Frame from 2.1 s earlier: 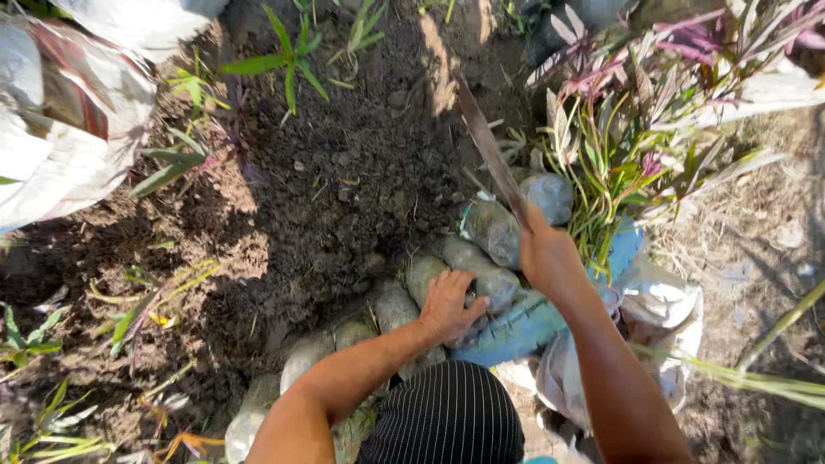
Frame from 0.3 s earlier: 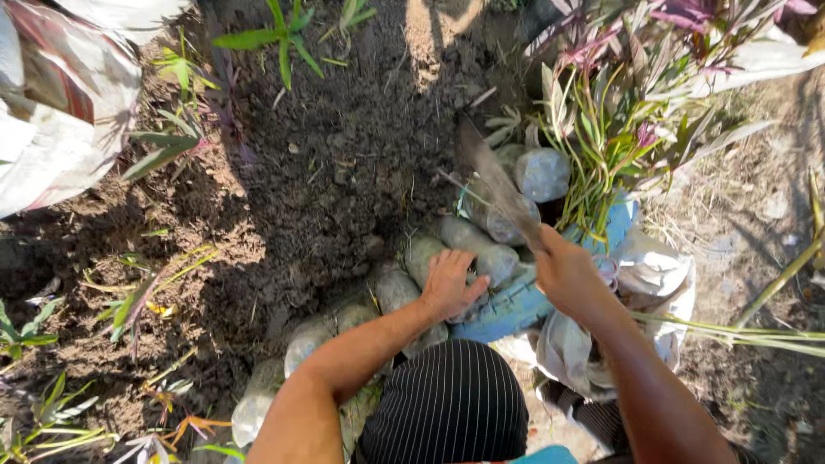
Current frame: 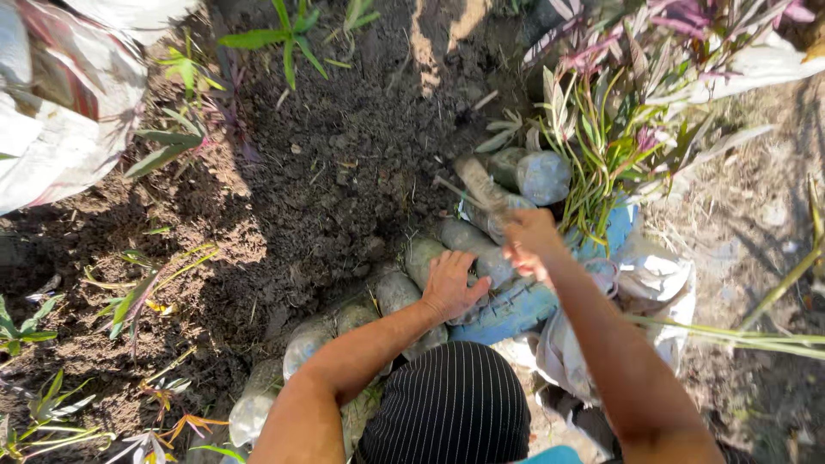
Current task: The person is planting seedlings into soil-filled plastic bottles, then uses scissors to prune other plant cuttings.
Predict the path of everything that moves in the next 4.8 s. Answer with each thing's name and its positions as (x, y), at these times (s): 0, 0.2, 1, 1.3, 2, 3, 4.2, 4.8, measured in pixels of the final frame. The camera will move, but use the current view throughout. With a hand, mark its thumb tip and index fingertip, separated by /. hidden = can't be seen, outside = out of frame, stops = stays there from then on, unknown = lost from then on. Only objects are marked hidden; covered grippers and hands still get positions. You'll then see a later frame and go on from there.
rusty machete: (500, 211) (494, 228) (462, 242) (437, 237) (466, 256) (457, 259) (488, 260) (488, 260)
left hand: (488, 282)/(475, 257) (487, 285)/(475, 259) (349, 204)/(347, 176) (376, 257)/(361, 189) (360, 204)/(341, 181) (338, 223)/(330, 208) (385, 219)/(387, 206) (575, 198)/(574, 185)
right hand: (502, 232)/(505, 235) (500, 272)/(507, 243) (507, 293)/(497, 261) (466, 275)/(455, 247) (517, 309)/(507, 273) (498, 296)/(482, 266) (579, 252)/(582, 248) (634, 197)/(633, 195)

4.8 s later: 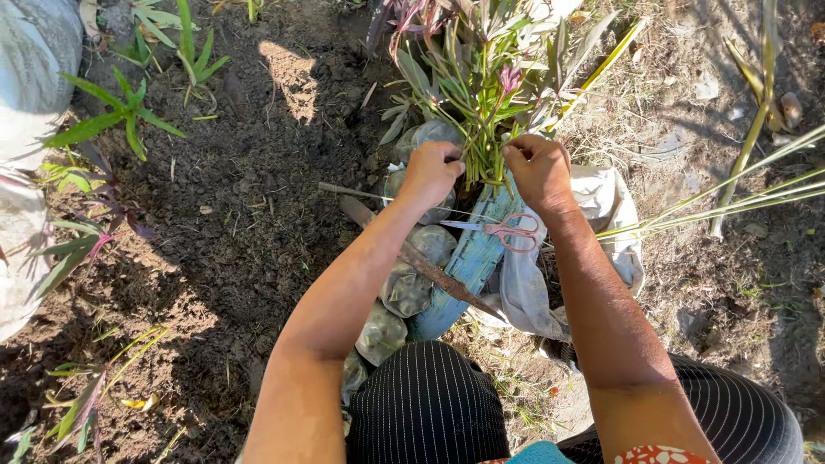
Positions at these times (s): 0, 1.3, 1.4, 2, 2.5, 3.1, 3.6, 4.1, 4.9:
purple-leaved plant cuttings: (513, 116) (330, 168) (312, 180) (233, 215) (235, 227) (249, 235) (256, 240) stops
left hand: (464, 167)/(460, 155) (318, 250)/(301, 234) (278, 267)/(263, 256) (293, 268)/(253, 258) (294, 260)/(258, 255) (303, 271)/(274, 265) (303, 313)/(233, 313) (228, 277)/(193, 244) (272, 305)/(225, 301)
right hand: (507, 149)/(508, 146) (314, 213)/(321, 212) (300, 218)/(305, 218) (242, 249)/(243, 243) (250, 256)/(249, 250) (263, 260)/(266, 251) (271, 263)/(274, 256) (278, 262)/(281, 255) (281, 264)/(281, 255)

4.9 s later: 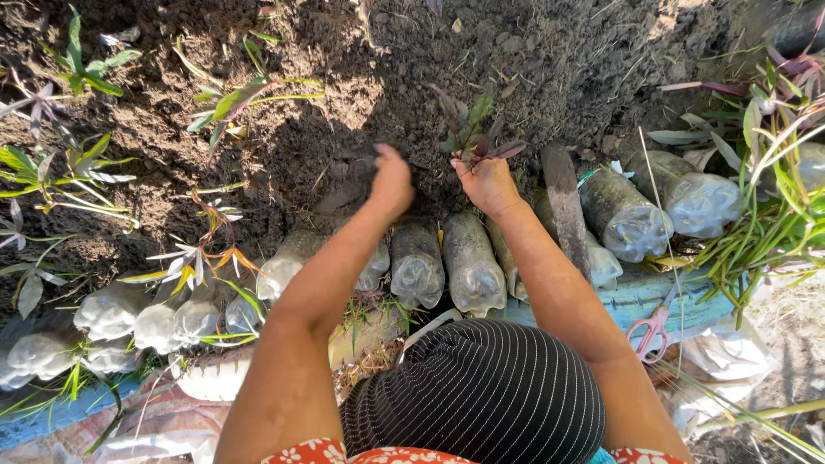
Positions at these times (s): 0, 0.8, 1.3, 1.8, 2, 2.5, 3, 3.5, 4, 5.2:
purple-leaved plant cuttings: (474, 135) (446, 146) (453, 142) (437, 128) stops
left hand: (403, 182)/(377, 141) (454, 165)/(458, 152) (447, 157)/(457, 141) (456, 176)/(452, 151) (485, 209)/(489, 198) (716, 247)/(740, 231) (756, 276)/(780, 267) (749, 279)/(792, 277) (781, 327)/outside (665, 197)/(683, 178)
right hand: (457, 166)/(462, 158) (489, 144)/(513, 112) (463, 175)/(471, 172) (483, 197)/(486, 173) (580, 194)/(592, 190) outside/(822, 277) (801, 273)/(792, 283) outside outside outside

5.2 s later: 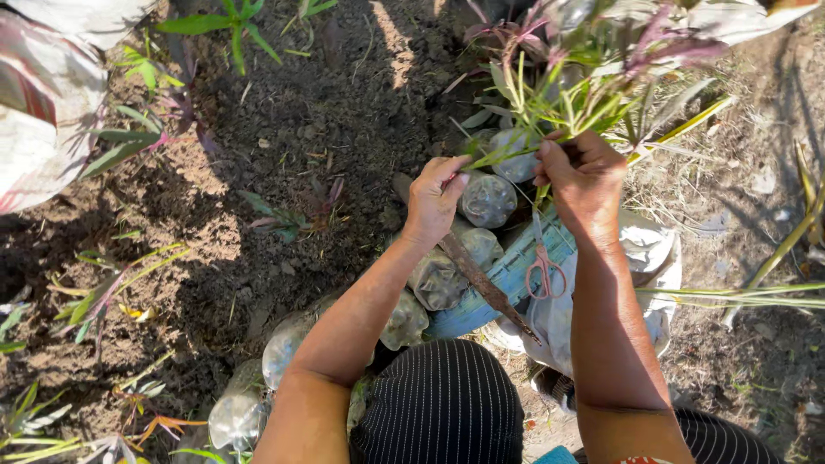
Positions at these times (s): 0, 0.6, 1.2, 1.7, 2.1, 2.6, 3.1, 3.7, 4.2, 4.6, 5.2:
green leafy plant cuttings: (554, 116) (449, 46) (405, 49) (385, 59) (384, 84) (375, 93) (385, 98) (397, 96) (379, 97) (391, 125) (385, 122)
left hand: (467, 182)/(468, 162) (379, 139)/(352, 109) (399, 143)/(377, 132) (407, 144)/(383, 141) (394, 148)/(385, 136) (387, 163)/(384, 149) (326, 142)/(290, 124) (356, 141)/(337, 110) (376, 164)/(352, 121) (382, 145)/(356, 126) (378, 143)/(368, 129)
right hand: (545, 143)/(544, 143) (447, 96)/(450, 88) (413, 106)/(419, 103) (395, 116)/(400, 109) (396, 141)/(396, 126) (388, 148)/(389, 137) (389, 145)/(388, 140) (393, 142)/(393, 140) (385, 146)/(385, 142) (396, 134)/(394, 136) (396, 129)/(403, 96)

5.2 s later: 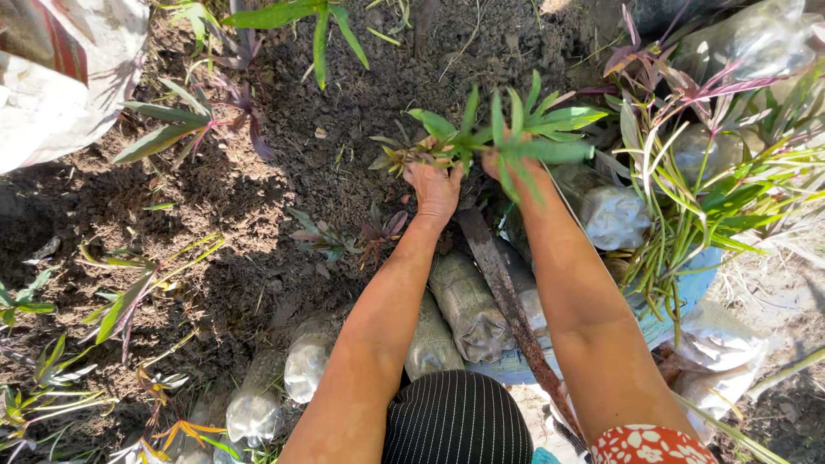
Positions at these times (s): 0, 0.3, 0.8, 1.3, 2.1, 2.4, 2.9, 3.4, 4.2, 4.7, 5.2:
rusty machete: (511, 304) (511, 304) (511, 304) (511, 304) (511, 304) (511, 304) (511, 304) (522, 345) (537, 397) (576, 423) (616, 427)
green leafy plant cuttings: (474, 139) (478, 141) (479, 135) (500, 130) (500, 130) (513, 134) (502, 128) (502, 146) stops
left hand: (462, 165)/(455, 147) (465, 164)/(456, 142) (466, 165)/(457, 143) (446, 185)/(452, 153) (433, 169)/(438, 139) (475, 127)/(477, 138) (447, 152)/(460, 129) (450, 218)/(443, 184) (438, 207)/(425, 190) (423, 216)/(426, 181) (469, 205)/(462, 174)
right hand: (481, 145)/(499, 109) (520, 131)/(530, 86) (488, 134)/(500, 119) (466, 195)/(468, 180) (500, 188)/(503, 173) (506, 170)/(503, 149) (493, 167)/(495, 158) (476, 283)/(497, 246) (483, 320)/(493, 306) (508, 342)/(518, 329) (558, 318)/(548, 318)

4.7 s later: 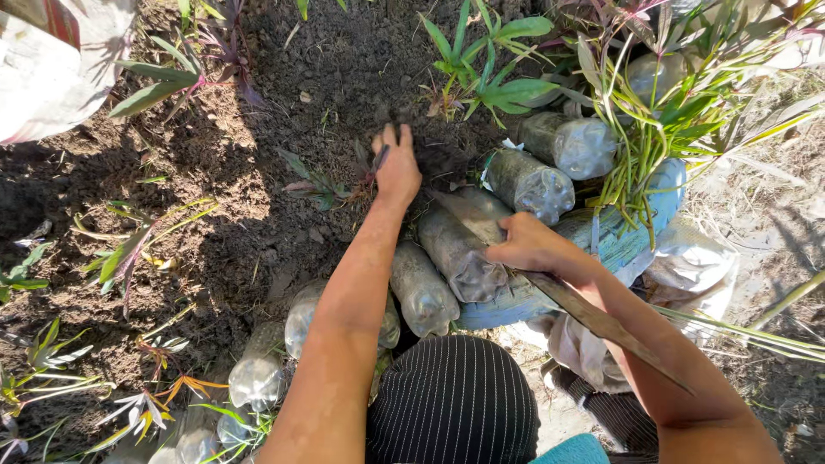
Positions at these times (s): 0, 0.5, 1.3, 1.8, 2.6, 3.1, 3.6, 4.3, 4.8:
rusty machete: (552, 284) (578, 261) (526, 229) (532, 234) (516, 238) (532, 269) (552, 276) (534, 280) (520, 263)
green leafy plant cuttings: (477, 77) (477, 77) (477, 110) (472, 116) (475, 106) stops
left hand: (404, 159)/(403, 122) (446, 141)/(436, 111) (439, 135)/(442, 120) (437, 136)/(438, 120) (412, 134)/(403, 105) (426, 135)/(427, 115) (434, 185)/(413, 138) (423, 163)/(408, 138) (427, 140)/(436, 109)
right hand: (493, 255)/(502, 247) (534, 218)/(526, 223) (478, 151)/(472, 149) (485, 187)/(481, 189) (480, 183)/(470, 150) (496, 218)/(484, 206) (508, 235)/(492, 223) (493, 237)/(478, 222) (488, 202)/(482, 188)

